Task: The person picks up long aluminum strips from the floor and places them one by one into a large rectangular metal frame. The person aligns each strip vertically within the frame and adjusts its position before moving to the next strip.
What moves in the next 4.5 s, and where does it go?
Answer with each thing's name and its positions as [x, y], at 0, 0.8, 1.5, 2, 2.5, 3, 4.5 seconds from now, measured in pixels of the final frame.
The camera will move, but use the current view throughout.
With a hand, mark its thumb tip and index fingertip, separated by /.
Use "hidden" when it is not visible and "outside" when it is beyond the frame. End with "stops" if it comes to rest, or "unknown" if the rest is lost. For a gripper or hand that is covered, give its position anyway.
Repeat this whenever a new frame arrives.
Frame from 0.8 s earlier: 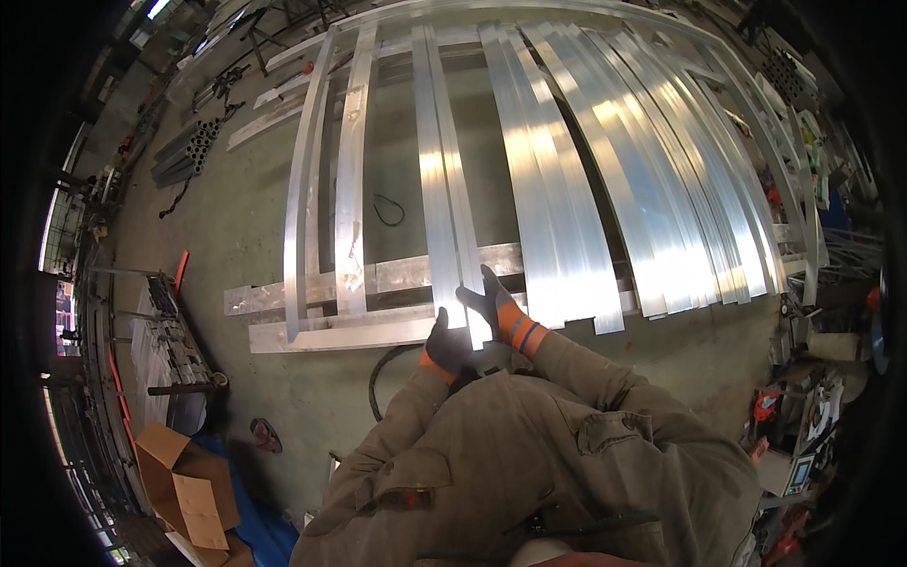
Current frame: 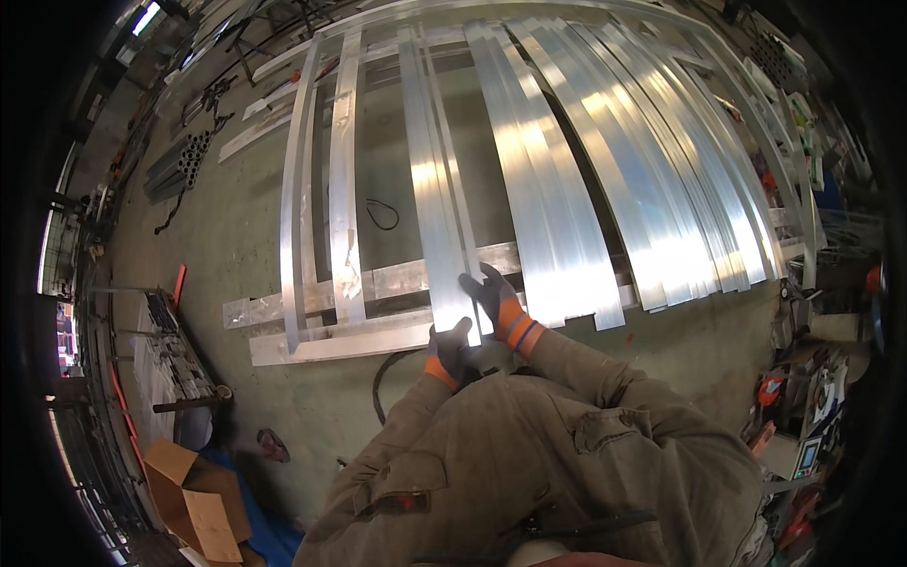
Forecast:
long aluminum strip: [427, 184] [409, 187] [395, 190] [415, 179] [397, 183] [390, 188] [346, 216]
long aluminum strip: [455, 181] [486, 177] stops
long aluminum strip: hidden [436, 191] [462, 191] [460, 181] stops
long aluminum strip: hidden hidden hidden hidden [432, 181] [426, 185] [415, 198]
left hand: [468, 327]/[470, 324] [426, 320]/[447, 309] [392, 325]/[428, 316] [437, 321]/[445, 314] [387, 320]/[423, 301] [386, 328]/[416, 314] [354, 336]/[380, 329]
right hand: [464, 295]/[470, 265] [464, 298]/[486, 257] [481, 294]/[493, 269] [420, 294]/[426, 296] [456, 298]/[442, 295] [437, 295]/[458, 263] [466, 272]/[432, 282]

